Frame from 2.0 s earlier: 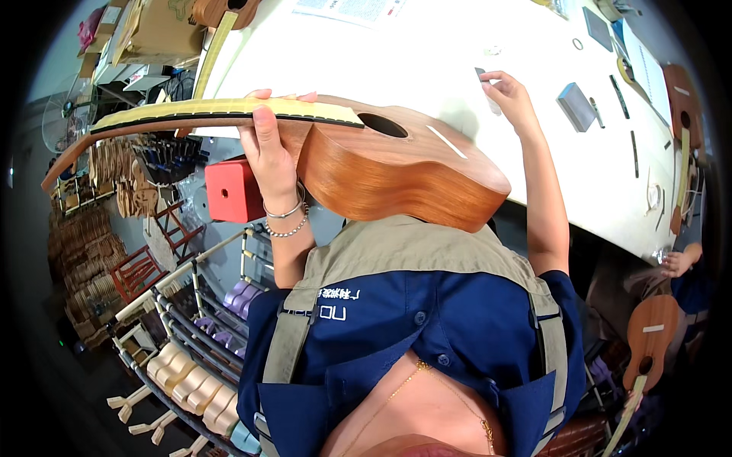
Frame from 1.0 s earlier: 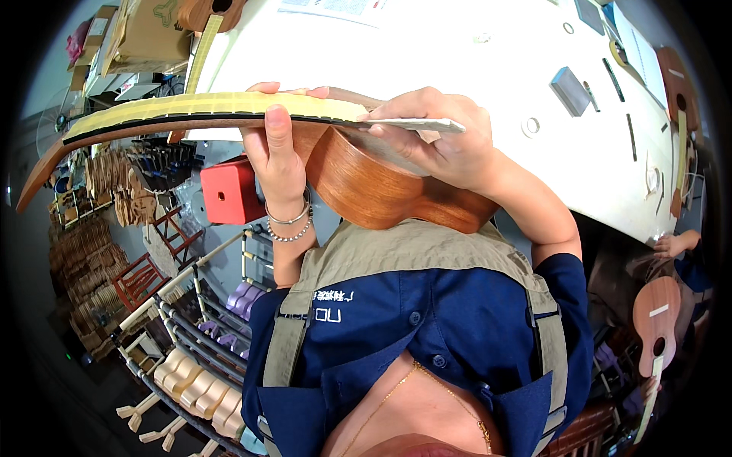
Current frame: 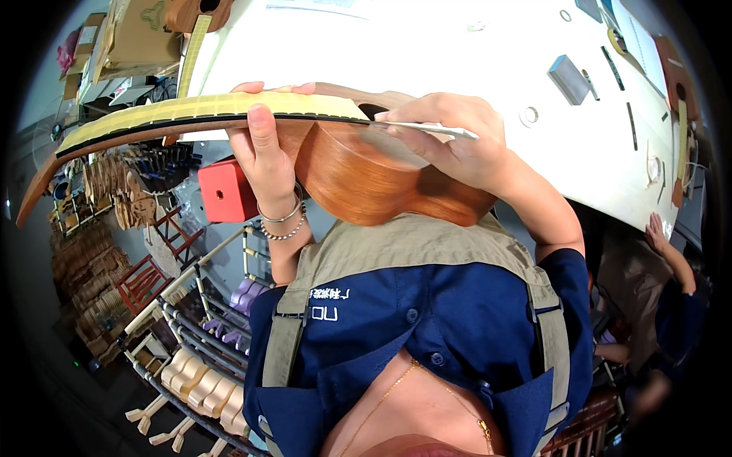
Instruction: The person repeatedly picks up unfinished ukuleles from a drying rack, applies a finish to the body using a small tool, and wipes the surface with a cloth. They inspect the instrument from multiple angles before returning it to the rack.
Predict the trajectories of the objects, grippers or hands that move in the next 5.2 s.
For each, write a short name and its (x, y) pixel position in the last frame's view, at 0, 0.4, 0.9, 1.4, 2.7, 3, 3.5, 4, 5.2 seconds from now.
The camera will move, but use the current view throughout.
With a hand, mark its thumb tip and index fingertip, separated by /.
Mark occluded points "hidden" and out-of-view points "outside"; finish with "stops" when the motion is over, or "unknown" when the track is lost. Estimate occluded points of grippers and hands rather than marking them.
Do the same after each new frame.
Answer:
wooden ukulele with taped fretboard: (357, 154) (349, 156) (359, 150) (364, 127) (338, 77) (354, 81) (314, 98) (318, 126) (322, 147)
small metal scraper blade: (427, 128) (405, 126) (460, 116) hidden hidden (494, 70) stops
left hand: (254, 106)/(261, 83) (259, 105)/(263, 80) (248, 104)/(259, 84) (200, 145)/(202, 75) (204, 133)/(197, 76) (247, 148)/(226, 69) (180, 168)/(177, 130) (202, 178)/(218, 151) (214, 174)/(218, 159)
right hand: (398, 131)/(397, 121) (371, 130)/(365, 115) (435, 120)/(435, 109) (494, 78)/(473, 91) (462, 126)/(461, 90) (439, 125)/(441, 101) (447, 126)/(469, 73) (436, 133)/(454, 68) (415, 146)/(433, 60)

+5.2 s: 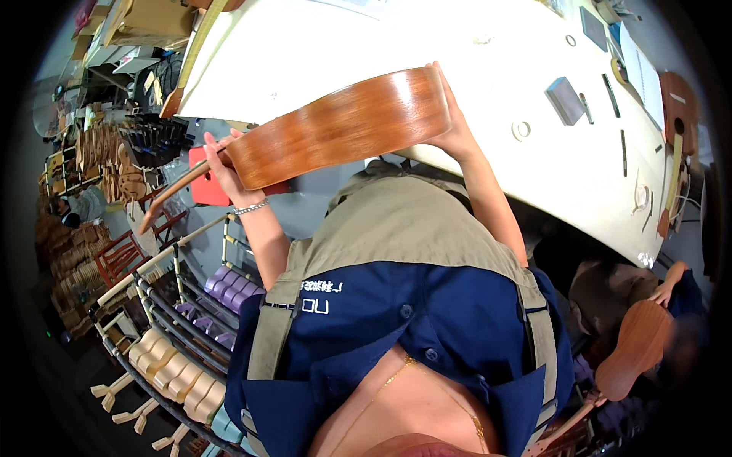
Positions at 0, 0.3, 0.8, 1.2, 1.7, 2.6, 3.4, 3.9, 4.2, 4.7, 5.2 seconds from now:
wooden ukulele with taped fretboard: (315, 134) (319, 122) (346, 91) (341, 78) (329, 95) (340, 89) (352, 83) (358, 96) (358, 104) (387, 111) (388, 113)
left hand: (206, 149)/(211, 135) (205, 127)/(198, 122) (275, 75)/(236, 37) (257, 66)/(244, 25) (219, 124)/(226, 109) (222, 112)/(235, 96) (218, 107)/(234, 95) (240, 100)/(248, 77) (241, 109)/(253, 85) (301, 103)/(309, 79) (293, 108)/(300, 85)
right hand: (405, 143)/(432, 64) (415, 139)/(451, 60) (436, 123)/(462, 51) (462, 95)/(496, 58) (480, 109)/(441, 87) (503, 114)/(467, 85) (511, 118)/(475, 87) (513, 124)/(479, 99) (482, 133)/(481, 114) (491, 142)/(492, 108) (492, 133)/(487, 106)

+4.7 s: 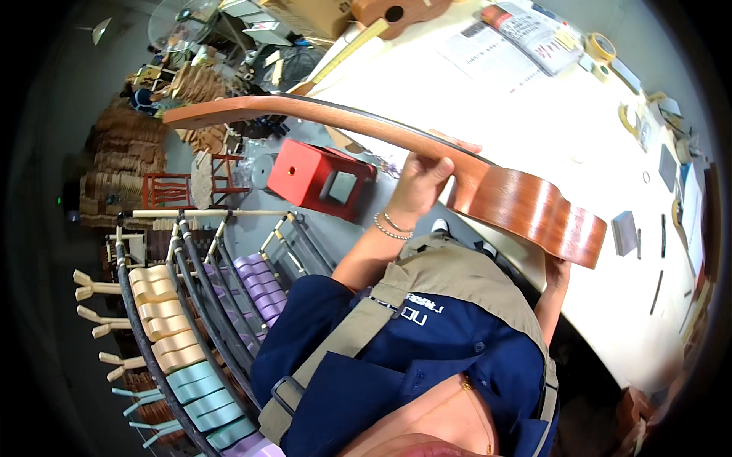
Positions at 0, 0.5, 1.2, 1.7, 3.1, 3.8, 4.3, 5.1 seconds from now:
wooden ukulele with taped fretboard: (492, 194) (492, 196) (501, 184) (502, 177) (332, 185) (383, 65) (452, 71) (475, 85)
striped wooden ukulele with taped fretboard: (393, 14) (393, 14) (393, 14) (393, 14) (393, 14) (393, 14) (393, 14) (405, 1)
left hand: (448, 160)/(456, 144) (440, 161)/(447, 145) (385, 130)/(422, 108) (390, 129)/(405, 95) (347, 90)/(331, 64) (273, 87)/(287, 73) (379, 98)/(403, 95) (423, 17)/(429, 26)
right hand: (555, 250)/(566, 221) (559, 243)/(562, 218) (585, 231)/(568, 215) (581, 227)/(564, 210) (547, 202)/(509, 196) (550, 206)/(515, 197) (554, 220)/(523, 205) (533, 250)/(513, 225)

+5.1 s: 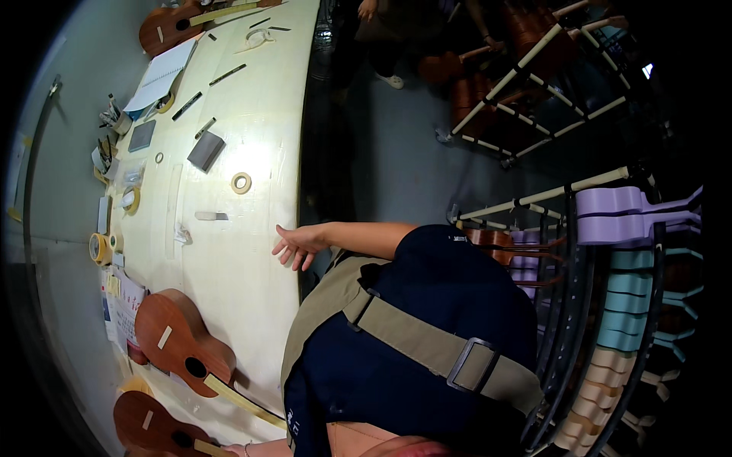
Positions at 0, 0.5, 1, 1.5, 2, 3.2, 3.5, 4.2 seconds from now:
striped wooden ukulele with taped fretboard: (177, 436) (152, 391) (208, 301) (218, 306) (230, 295) (256, 327) stops
small metal scraper blade: (212, 216) (212, 216) (212, 216) (212, 216) (212, 216) (218, 223) (207, 277) (241, 293)
left hand: (180, 412)/(183, 404) (184, 435)/(181, 424) (256, 426)/(246, 407) (294, 411)/(279, 401) (290, 418)/(276, 406) (265, 404)/(253, 403) (263, 392)/(249, 396) (258, 384)/(242, 390)
right hand: (276, 225)/(275, 252) (234, 219)/(227, 247) (257, 188)/(253, 207) (259, 190)/(258, 222) (248, 210)/(253, 226) (212, 233)/(214, 222) (222, 283)/(220, 291) (262, 315)/(252, 316)

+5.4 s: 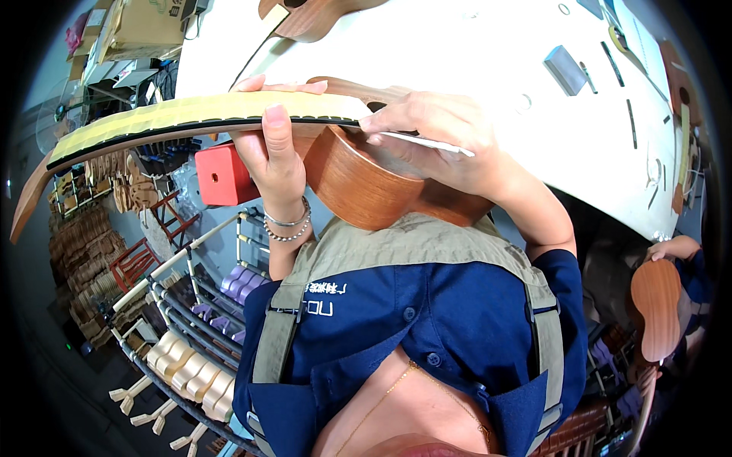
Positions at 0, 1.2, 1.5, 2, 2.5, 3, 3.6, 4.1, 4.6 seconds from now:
striped wooden ukulele with taped fretboard: (360, 160) (351, 55) (354, 76) (310, 109) (320, 123) (320, 143) (319, 152) (330, 134) (330, 118)
small metal scraper blade: (426, 142) (491, 62) (497, 54) (497, 54) (497, 54) (497, 54) hidden hidden hidden
left hand: (270, 107)/(262, 75) (202, 125)/(189, 49) (219, 143)/(201, 75) (188, 180)/(217, 122) (216, 165)/(235, 143) (266, 160)/(280, 143) (250, 159)/(263, 143) (215, 149)/(214, 130) (213, 123)/(200, 118)
right hand: (379, 143)/(382, 127) (459, 120)/(462, 98) (458, 123)/(458, 103) (448, 133)/(464, 79) (435, 140)/(456, 75) (391, 191)/(391, 83) (402, 171)/(391, 117) (415, 140)/(448, 61) (432, 133)/(469, 57)

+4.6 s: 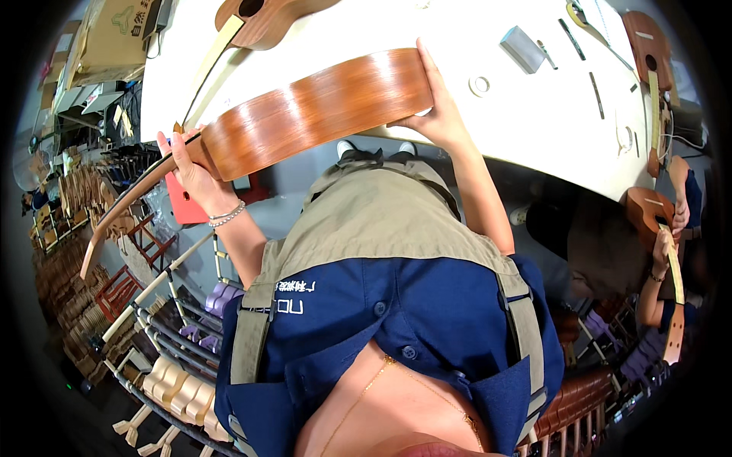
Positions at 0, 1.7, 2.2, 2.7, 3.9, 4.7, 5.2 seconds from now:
striped wooden ukulele with taped fretboard: (286, 120) (300, 104) (320, 117) (326, 122) (330, 121) (329, 122) (294, 101)
left hand: (174, 138)/(162, 135) (184, 131)/(149, 116) (192, 139)/(142, 119) (198, 139)/(141, 120) (200, 141)/(141, 122) (203, 143)/(141, 124) (177, 131)/(167, 101)
right hand: (389, 124)/(419, 44) (409, 108)/(435, 66) (442, 115)/(456, 75) (446, 125)/(462, 82) (440, 128)/(451, 129) (440, 128)/(452, 127) (473, 111)/(477, 116)

